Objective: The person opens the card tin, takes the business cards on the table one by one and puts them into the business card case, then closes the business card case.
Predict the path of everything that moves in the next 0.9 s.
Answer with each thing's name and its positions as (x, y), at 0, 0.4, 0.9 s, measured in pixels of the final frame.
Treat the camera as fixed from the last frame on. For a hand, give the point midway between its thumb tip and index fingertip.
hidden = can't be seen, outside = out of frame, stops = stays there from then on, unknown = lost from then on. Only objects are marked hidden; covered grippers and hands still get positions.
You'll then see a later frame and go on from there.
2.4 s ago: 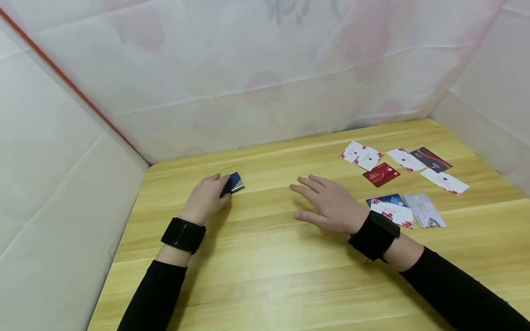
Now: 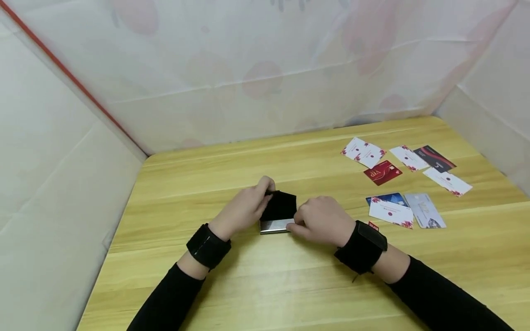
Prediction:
left hand: (276, 195) (275, 202) (272, 212)

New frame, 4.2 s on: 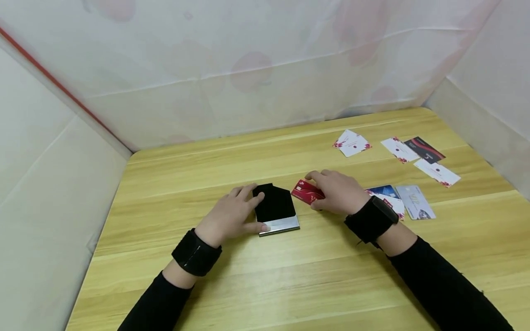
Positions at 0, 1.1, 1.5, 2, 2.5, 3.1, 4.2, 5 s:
red VIP card: (309, 193) (310, 189) (307, 187) (288, 193) (277, 201) (278, 206) (277, 218) (279, 217)
right hand: (312, 193) (320, 193) (318, 181) (302, 184) (288, 193) (289, 199) (290, 216) (299, 205)

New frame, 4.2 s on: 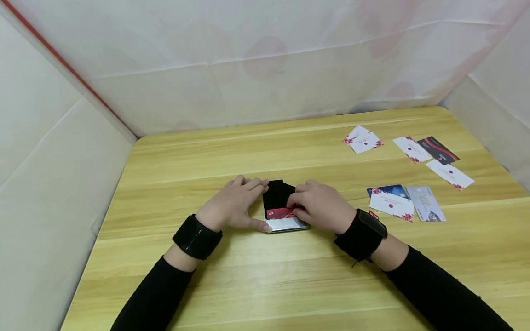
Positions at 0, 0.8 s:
right hand: (296, 212) (307, 202)

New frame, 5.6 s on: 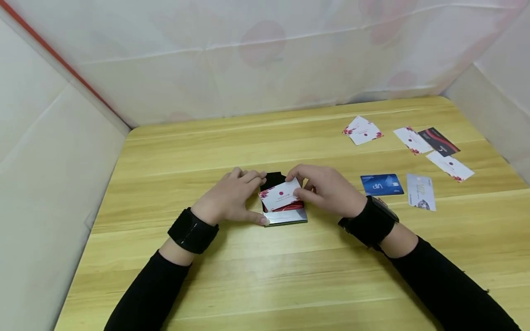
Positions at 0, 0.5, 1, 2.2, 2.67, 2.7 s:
white floral business card: (281, 195) (281, 199) (284, 204) stops
right hand: (295, 187) (296, 196) (298, 202) stops

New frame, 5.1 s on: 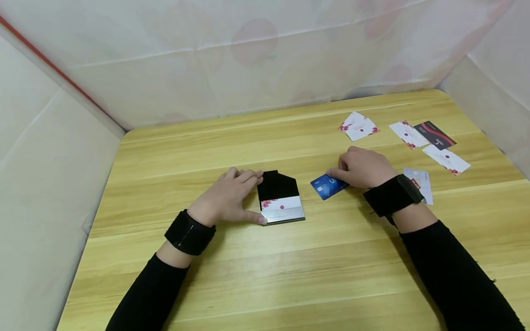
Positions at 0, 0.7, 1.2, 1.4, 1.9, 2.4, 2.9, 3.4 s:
blue VIP card: (330, 185) (323, 182) (322, 182) (323, 182) (324, 183) (322, 180) (315, 173) hidden
right hand: (342, 176) (333, 178) (330, 184) (332, 187) (327, 182) (325, 179) (319, 166) unknown

